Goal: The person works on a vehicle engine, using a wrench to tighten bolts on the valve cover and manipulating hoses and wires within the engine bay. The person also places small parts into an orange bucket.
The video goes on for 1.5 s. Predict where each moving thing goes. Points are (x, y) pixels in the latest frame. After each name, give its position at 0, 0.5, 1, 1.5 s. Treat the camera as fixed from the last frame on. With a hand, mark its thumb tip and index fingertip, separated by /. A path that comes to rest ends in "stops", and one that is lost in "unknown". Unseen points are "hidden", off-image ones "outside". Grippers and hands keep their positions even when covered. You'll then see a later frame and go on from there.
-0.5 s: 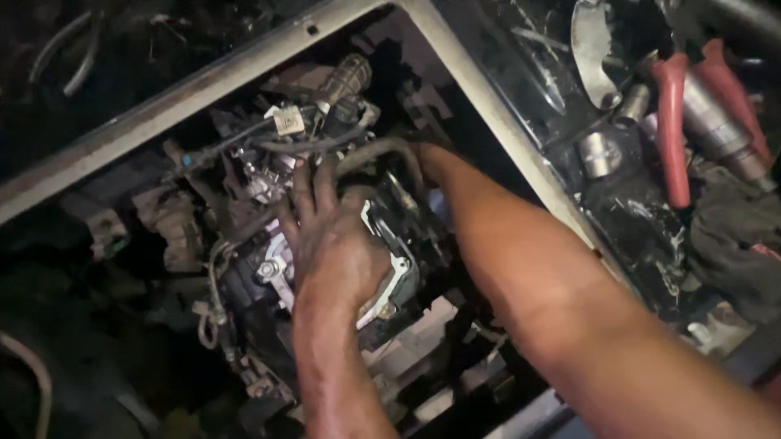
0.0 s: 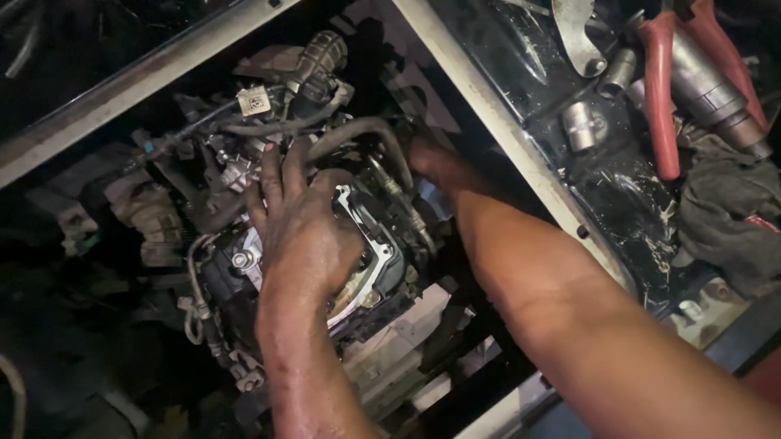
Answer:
left hand: (334, 230)/(341, 177) (335, 239)/(347, 180) (342, 242)/(360, 201) (352, 237)/(358, 193)

